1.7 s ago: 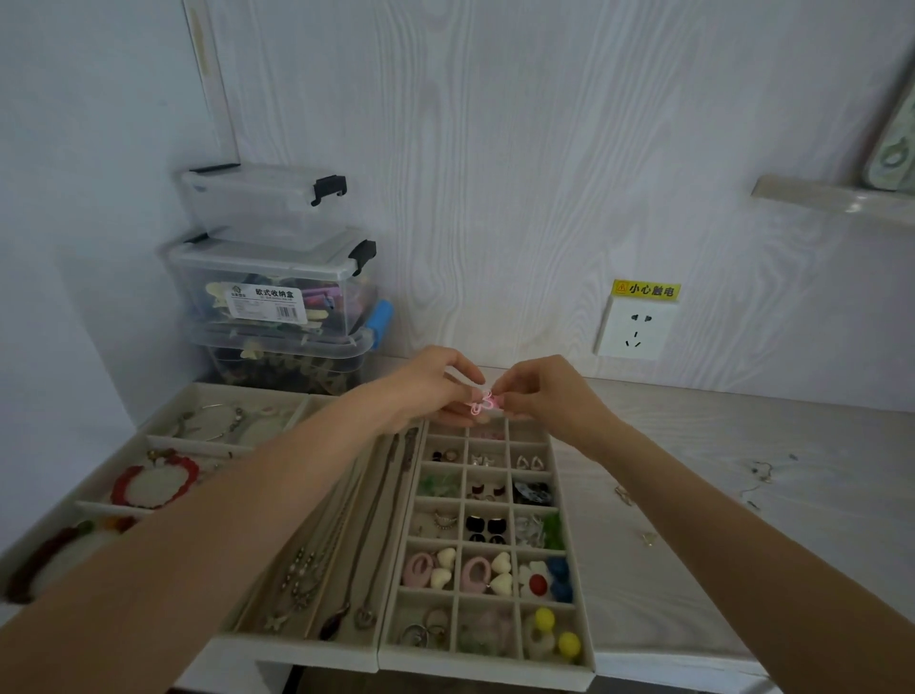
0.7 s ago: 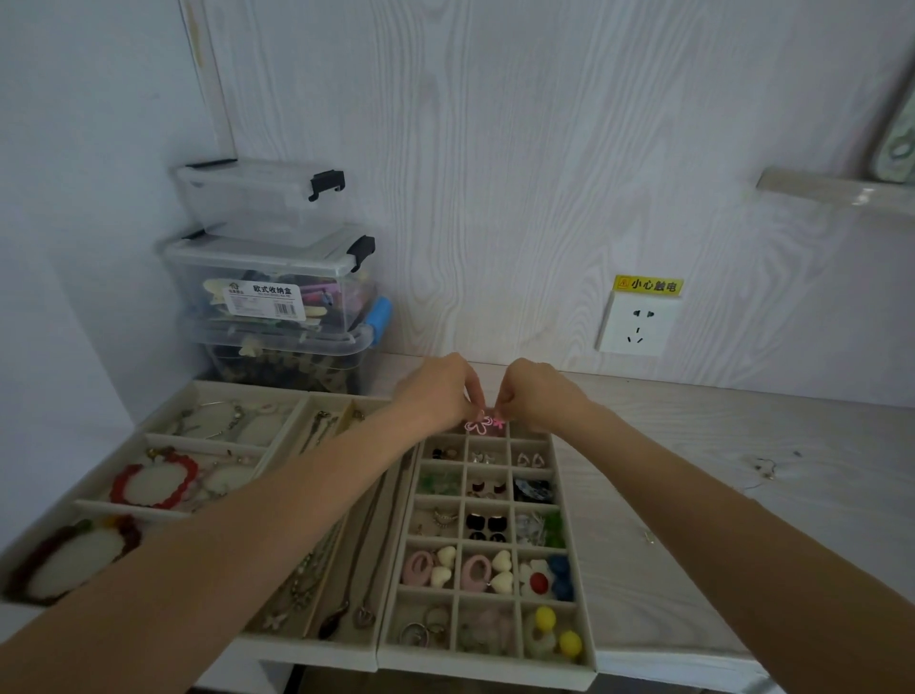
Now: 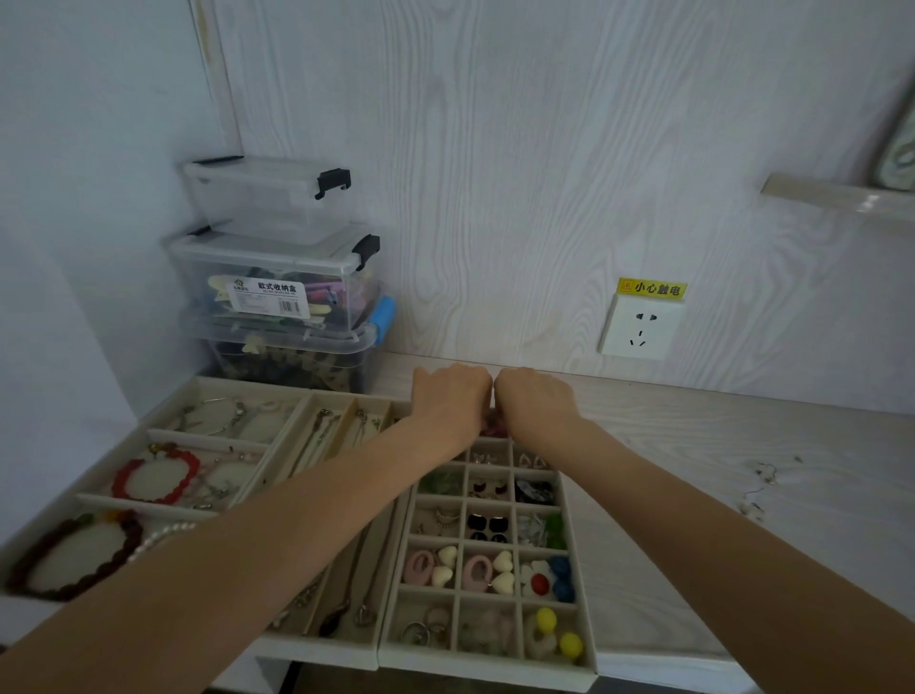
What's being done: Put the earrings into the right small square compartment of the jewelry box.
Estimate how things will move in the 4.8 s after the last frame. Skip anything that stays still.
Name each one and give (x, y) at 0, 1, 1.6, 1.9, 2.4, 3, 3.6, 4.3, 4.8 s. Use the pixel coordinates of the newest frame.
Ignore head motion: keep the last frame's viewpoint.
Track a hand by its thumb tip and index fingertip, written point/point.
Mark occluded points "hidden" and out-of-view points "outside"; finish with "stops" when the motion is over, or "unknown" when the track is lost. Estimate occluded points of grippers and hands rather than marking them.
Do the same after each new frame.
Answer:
thin dangling earring: (751, 509) (751, 509) (751, 509) (751, 509) (751, 509) (749, 498) (727, 455) (719, 424) hidden
thin dangling earring: (763, 471) (763, 471) (763, 471) (763, 471) (763, 471) (769, 475) (807, 452) (760, 438) hidden
left hand: (494, 403)/(480, 399) (462, 415)/(468, 402) (454, 421)/(470, 408) (494, 420)/(520, 397) (711, 468)/(707, 459) (746, 497)/(740, 486) (734, 436)/(725, 448) (712, 393)/(710, 409) (606, 406)/(602, 389)
right hand: (505, 402)/(505, 401) (524, 427)/(488, 410) (528, 428)/(487, 402) (571, 427)/(543, 399) (826, 490)/(786, 453) (766, 471)/(758, 458) (790, 444)/(806, 447) (752, 429)/(736, 420) (598, 400)/(613, 410)

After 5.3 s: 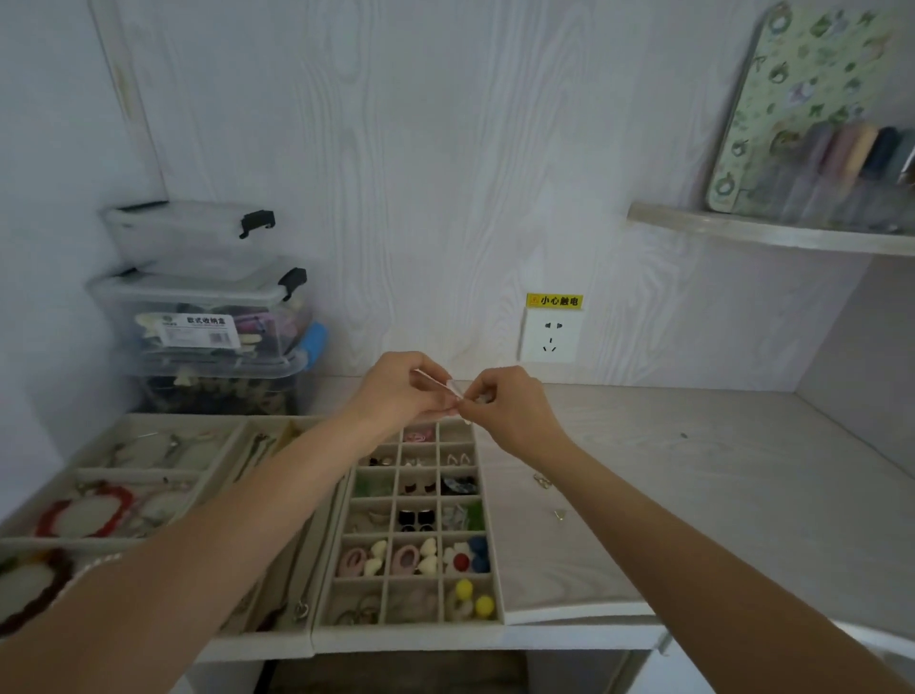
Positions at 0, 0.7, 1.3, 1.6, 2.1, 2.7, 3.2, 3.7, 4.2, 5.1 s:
thin dangling earring: hidden (448, 405) (450, 402) (450, 405) (448, 397) (448, 377) (453, 395) (451, 431) hidden hidden
thin dangling earring: hidden (464, 405) (462, 400) (464, 392) (459, 390) (457, 382) (472, 391) (472, 427) hidden hidden
left hand: (453, 403)/(450, 381) (437, 411)/(445, 402) (439, 412)/(447, 401) (444, 418)/(451, 405) (445, 403)/(449, 391) (450, 377)/(453, 371) (443, 398)/(450, 391) (448, 420)/(445, 423) (451, 426)/(447, 425) (438, 426)/(466, 423)
right hand: (452, 399)/(461, 404) (467, 404)/(469, 407) (467, 403)/(464, 406) (467, 398)/(460, 399) (462, 395)/(450, 399) (459, 387)/(453, 386) (484, 386)/(484, 390) (471, 427)/(481, 429) (465, 407)/(483, 417) (486, 388)/(489, 409)

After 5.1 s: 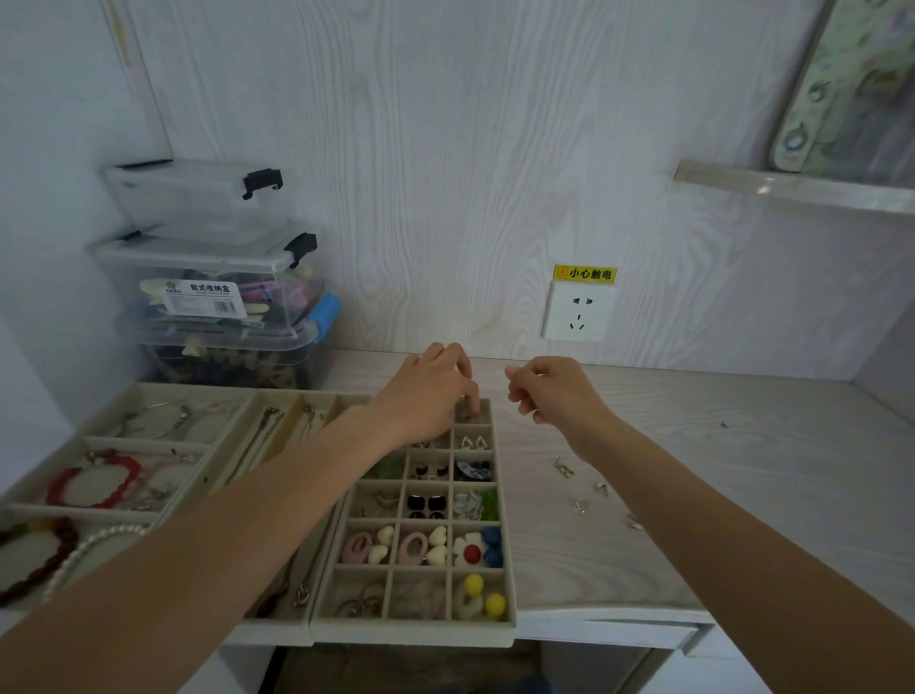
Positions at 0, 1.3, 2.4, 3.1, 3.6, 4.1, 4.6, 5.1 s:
left hand: (453, 404)/(484, 402) (455, 393)/(477, 392) (475, 396)/(466, 396) (476, 398)/(473, 396) (481, 387)/(485, 385) (467, 408)/(470, 407) (455, 391)/(464, 390) (440, 411)/(471, 400)
right hand: (506, 366)/(509, 389) (505, 371)/(506, 391) (509, 372)/(511, 393) (511, 383)/(496, 397) (488, 391)/(493, 395) (498, 396)/(491, 396) (488, 402)/(473, 406) (510, 393)/(482, 392)

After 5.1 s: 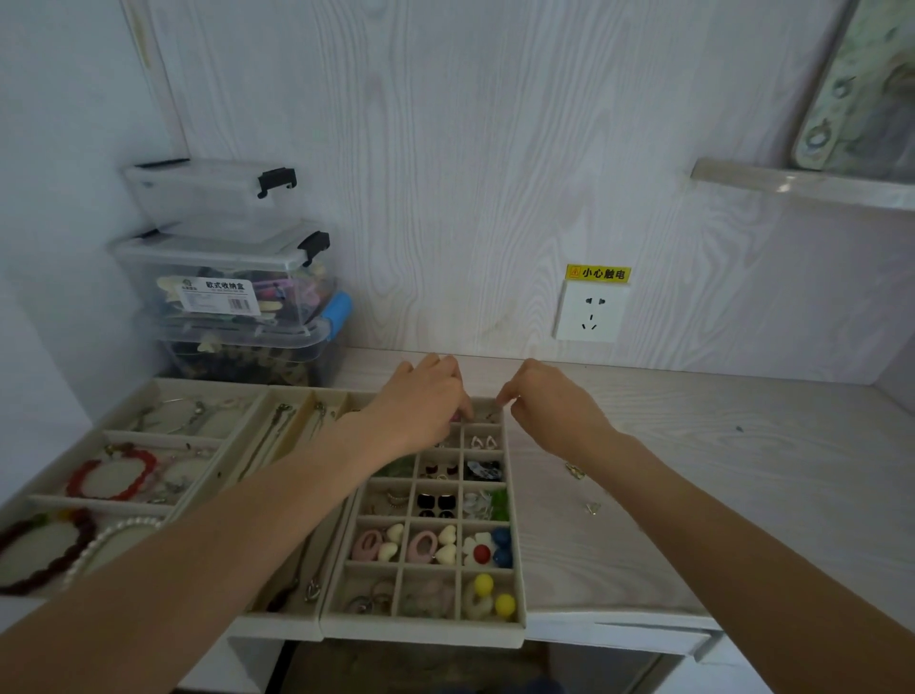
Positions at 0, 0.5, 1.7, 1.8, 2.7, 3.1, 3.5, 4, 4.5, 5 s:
gold hoop earring: (575, 471) (575, 471) (575, 471) (575, 471) (578, 443) (514, 411) (425, 389) (384, 375) (398, 412) (402, 414)
left hand: (451, 410)/(482, 400) (445, 414)/(482, 402) (500, 416)/(527, 404) (528, 428)/(547, 418) (579, 427)/(580, 425) (504, 409)/(498, 366) (422, 379)/(414, 344) (393, 363)/(383, 335) (344, 404)/(376, 359) (349, 412)/(384, 362)
right hand: (521, 393)/(493, 392) (517, 405)/(495, 394) (601, 422)/(569, 408) (604, 442)/(577, 424) (575, 442)/(581, 442) (505, 396)/(517, 395) (417, 382)/(428, 378) (383, 368)/(394, 363) (399, 399)/(396, 403) (404, 394)/(399, 394)

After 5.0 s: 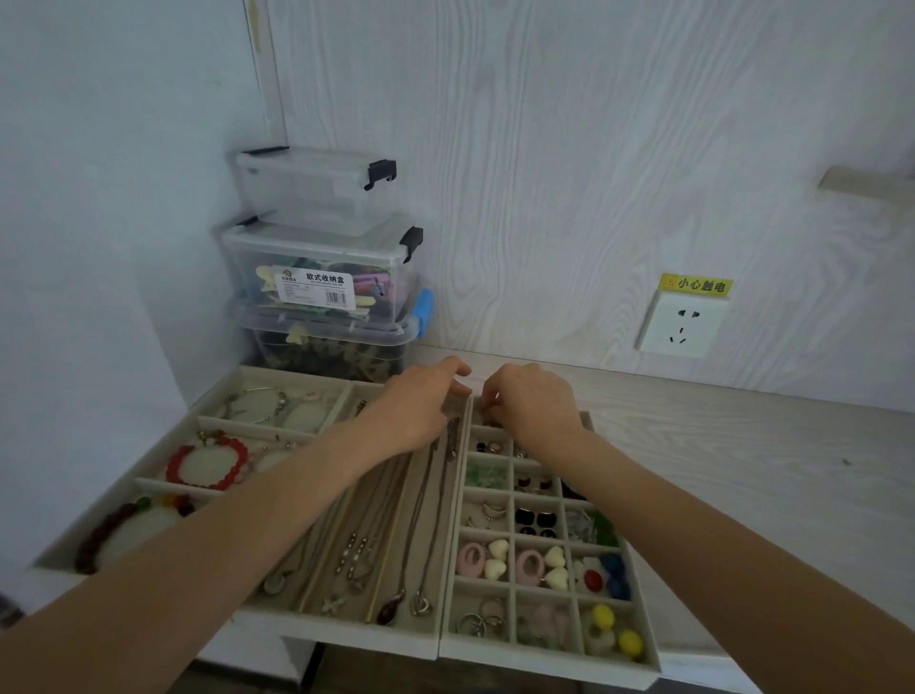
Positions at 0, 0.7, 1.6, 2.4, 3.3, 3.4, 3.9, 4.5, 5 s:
gold hoop earring: hidden hidden hidden hidden (685, 462) (679, 458) (600, 444) (517, 402) (500, 419)
left hand: (437, 415)/(471, 365) (435, 414)/(471, 368) (453, 422)/(493, 372) (690, 519)/(688, 509) (681, 447)/(685, 458) (673, 446)/(677, 457) (583, 432)/(599, 441) (499, 383)/(511, 393) (440, 402)/(478, 380)
right hand: (488, 399)/(481, 398) (487, 398)/(475, 396) (530, 397)/(521, 389) (716, 537)/(696, 524) (693, 455)/(699, 458) (679, 449)/(689, 454) (601, 434)/(606, 459) (515, 390)/(515, 396) (501, 402)/(495, 410)

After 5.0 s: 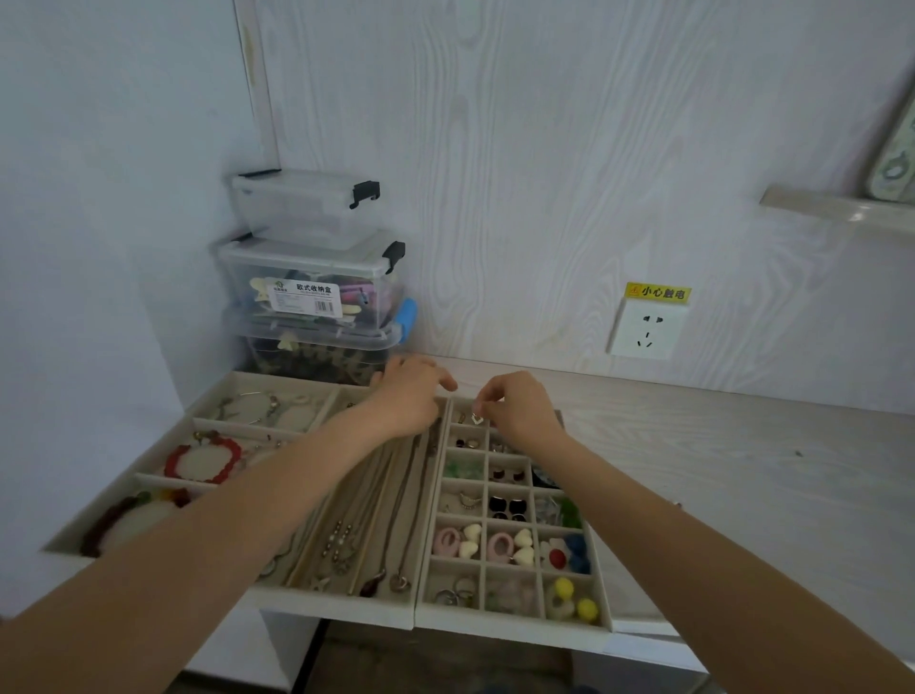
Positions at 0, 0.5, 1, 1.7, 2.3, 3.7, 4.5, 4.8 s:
small silver hoop earring: (693, 514) (693, 514) (693, 514) (693, 514) (693, 514) (615, 450) (541, 435) hidden
small silver hoop earring: (678, 505) (678, 505) (678, 505) (678, 505) (678, 505) (627, 475) (583, 426) (569, 402)
left hand: (421, 402)/(457, 382) (428, 402)/(457, 383) (420, 407)/(457, 382) (431, 406)/(470, 363) (637, 471)/(669, 432) (613, 454)/(625, 444) (542, 428)/(534, 433) (543, 436)/(542, 445)
right hand: (478, 402)/(473, 409) (491, 406)/(490, 396) (495, 406)/(492, 399) (495, 395)/(497, 390) (705, 500)/(696, 490) (654, 483)/(654, 479) (609, 371)/(610, 364) (593, 342)/(599, 330)

